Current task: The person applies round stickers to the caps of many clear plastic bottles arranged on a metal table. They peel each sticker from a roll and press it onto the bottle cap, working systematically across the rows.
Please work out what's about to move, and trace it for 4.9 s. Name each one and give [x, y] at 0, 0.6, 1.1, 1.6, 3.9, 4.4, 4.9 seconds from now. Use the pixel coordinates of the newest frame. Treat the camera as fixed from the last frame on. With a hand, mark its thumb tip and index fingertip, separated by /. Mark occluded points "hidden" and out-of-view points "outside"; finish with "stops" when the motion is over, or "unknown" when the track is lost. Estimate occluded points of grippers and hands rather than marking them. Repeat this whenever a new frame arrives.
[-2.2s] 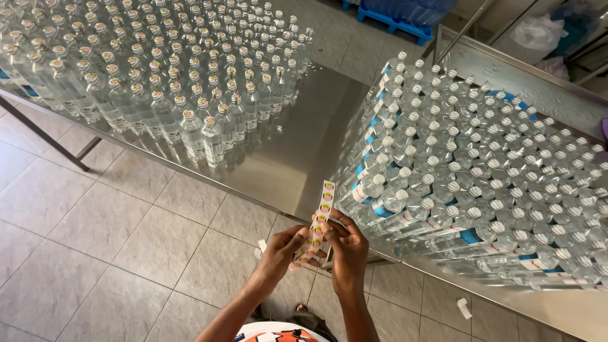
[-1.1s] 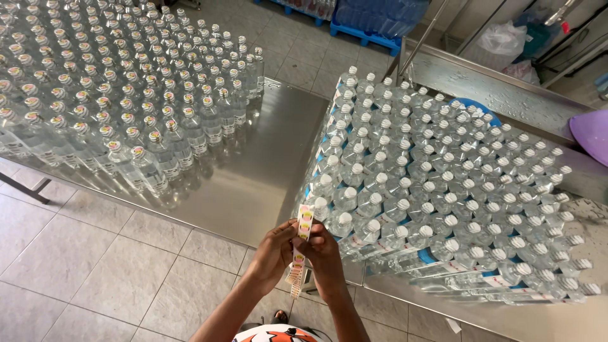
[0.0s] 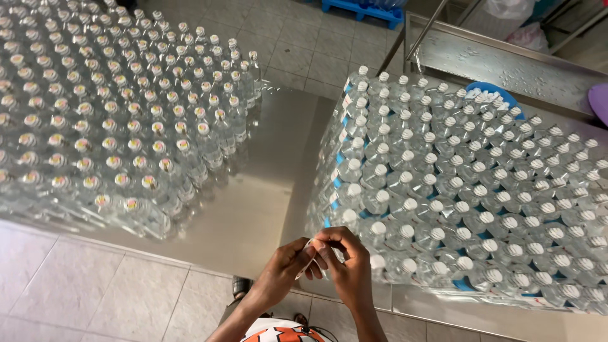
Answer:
strip of round stickers on white backing: [308, 255] [277, 200] [278, 183] [285, 191] hidden hidden [276, 162]
left hand: [315, 247]/[322, 262] [278, 200]/[286, 174] [279, 188]/[288, 194] [284, 193]/[286, 201] unknown
right hand: [319, 242]/[319, 241] [289, 203]/[293, 197] [286, 183]/[286, 173] [289, 195]/[293, 191] [374, 67]/[374, 69] [386, 73]/[374, 72] [377, 64]/[377, 54]

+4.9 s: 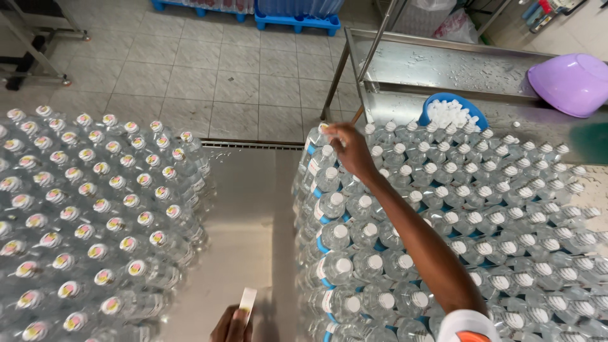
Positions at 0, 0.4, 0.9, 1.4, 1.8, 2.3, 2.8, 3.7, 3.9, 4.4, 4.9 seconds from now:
strip of round stickers on white backing: [246, 306] [264, 299] [271, 326] [281, 305] [259, 314] [252, 317] [254, 320] [245, 321] [239, 328] [235, 331] [243, 327]
round pink and yellow sticker: hidden hidden hidden [290, 288] [331, 149] [328, 148] [329, 149] [329, 149] [329, 146] [328, 147] [327, 155]
left hand: [239, 321]/[255, 317] [267, 294]/[274, 304] [272, 311]/[286, 316] [276, 308]/[282, 319] [254, 320]/[268, 324] [245, 326]/[258, 330] [248, 329]/[260, 334] [243, 325]/[257, 326] [237, 332]/[250, 333] [233, 333]/[246, 334] [245, 320]/[255, 326]
right hand: [331, 138]/[328, 130] [270, 308]/[267, 292] [280, 320]/[276, 302] [292, 291]/[289, 288] [332, 146]/[332, 145] [329, 145]/[331, 146] [339, 154]/[326, 148] [349, 158]/[330, 150] [342, 151]/[330, 148] [345, 155]/[327, 150] [259, 329]/[256, 314]

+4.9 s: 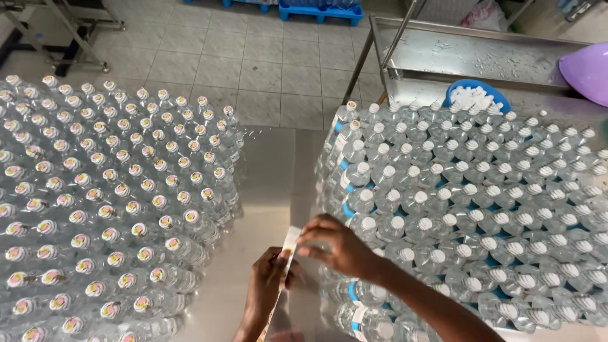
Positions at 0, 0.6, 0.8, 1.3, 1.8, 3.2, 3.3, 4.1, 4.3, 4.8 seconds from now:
strip of round stickers on white backing: [287, 255] [297, 279] [301, 280] [306, 268] [275, 279] [276, 282] [278, 281] [276, 281] [283, 280] [301, 302]
round pink and yellow sticker: hidden hidden hidden [336, 228] [369, 161] [365, 165] stops
left hand: [288, 252]/[295, 258] [300, 270]/[312, 273] [303, 270]/[312, 281] [303, 272]/[310, 286] [273, 283]/[285, 287] [273, 286]/[284, 291] [276, 285]/[286, 290] [275, 282]/[287, 287] [284, 274]/[295, 277] [305, 291]/[319, 289]
right hand: [302, 254]/[298, 243] [303, 276]/[306, 262] [307, 272]/[306, 266] [340, 230]/[338, 227] [371, 160]/[372, 161] [381, 169]/[367, 172] [381, 168]/[369, 170] [358, 176]/[363, 145] [343, 200]/[346, 187] [312, 291]/[313, 280]

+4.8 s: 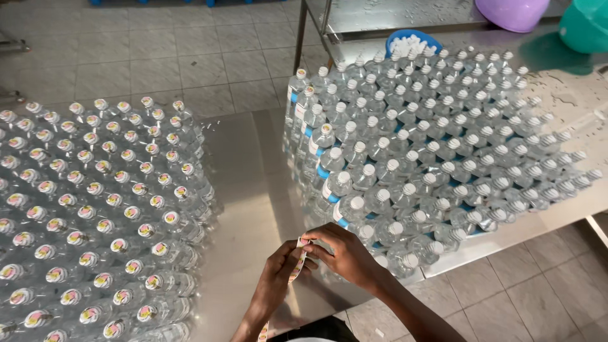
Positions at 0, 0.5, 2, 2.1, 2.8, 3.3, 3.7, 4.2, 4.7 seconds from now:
strip of round stickers on white backing: [299, 261] [317, 261] [310, 264] [309, 262] [299, 260] [300, 257] [325, 256] [335, 254] [337, 247]
round pink and yellow sticker: hidden [319, 249] [332, 151] stops
left hand: [301, 250]/[312, 247] [316, 256]/[321, 260] [310, 268]/[317, 270] [309, 267]/[316, 269] [299, 263]/[306, 268] [299, 258]/[308, 264] [322, 233]/[320, 236] [334, 238]/[339, 234] [334, 240]/[336, 240]
right hand: [307, 249]/[305, 238] [324, 256]/[320, 248] [332, 150]/[331, 150] [332, 153]/[330, 150] [337, 143]/[334, 153] [347, 142]/[336, 145] [330, 242]/[325, 229] [344, 235]/[341, 228] [343, 237]/[341, 233]

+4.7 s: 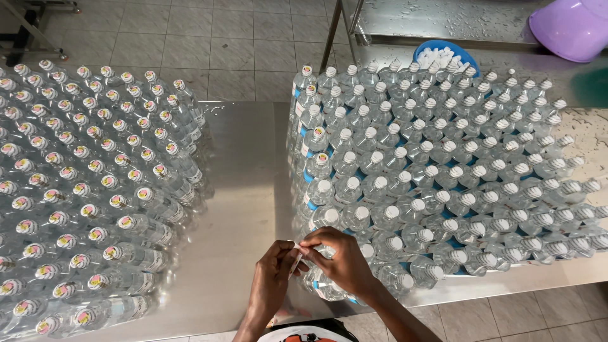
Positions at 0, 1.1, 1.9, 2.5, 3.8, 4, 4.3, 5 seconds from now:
strip of round stickers on white backing: [295, 260] [281, 252] [281, 250] [278, 247] [294, 271] [304, 271] [301, 259] [300, 257]
round pink and yellow sticker: [297, 245] [326, 182] stops
round pink and yellow sticker: hidden hidden hidden hidden [299, 259] [310, 261] [338, 213] [333, 213]
left hand: [295, 252]/[299, 251] [278, 258]/[283, 260] [277, 254]/[283, 256] [276, 248]/[282, 248] [294, 267]/[298, 269] [300, 272]/[306, 275] [296, 264]/[301, 267] [295, 260]/[301, 265]
right hand: [300, 251]/[300, 246] [330, 182]/[330, 181] [328, 180]/[326, 184] [340, 179]/[328, 185] [304, 268]/[301, 263] [312, 265]/[311, 261] [340, 218]/[339, 214] [334, 218]/[333, 215]

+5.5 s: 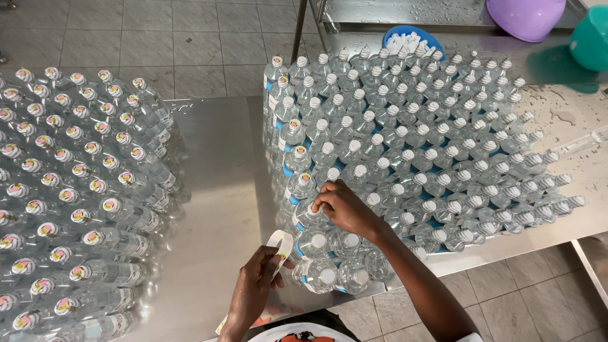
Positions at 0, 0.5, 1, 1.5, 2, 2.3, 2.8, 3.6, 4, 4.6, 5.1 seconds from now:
strip of round stickers on white backing: [282, 254] [277, 253] [277, 271] [278, 271] [284, 261] [273, 267] [277, 267] [272, 265] [278, 272] [292, 282] [291, 270]
round pink and yellow sticker: hidden hidden hidden [283, 260] [322, 238] [320, 239] stops
round pink and yellow sticker: hidden hidden hidden hidden hidden hidden hidden hidden hidden [297, 276] [331, 273]
left hand: [278, 258]/[284, 261] [277, 252]/[283, 252] [283, 254]/[292, 251] [281, 264]/[285, 273] [277, 269]/[281, 276] [269, 271]/[273, 278] [274, 271]/[279, 278] [270, 267]/[275, 273] [281, 268]/[280, 283] [294, 280]/[293, 285] [286, 285]/[289, 290]
right hand: [323, 205]/[315, 213] [329, 206]/[318, 206] [288, 259]/[286, 248] [287, 267]/[286, 260] [326, 241]/[323, 236] [323, 242]/[322, 237] [319, 246]/[319, 240] [336, 242]/[323, 245] [283, 279]/[285, 265] [302, 280]/[300, 276] [333, 275]/[331, 271]

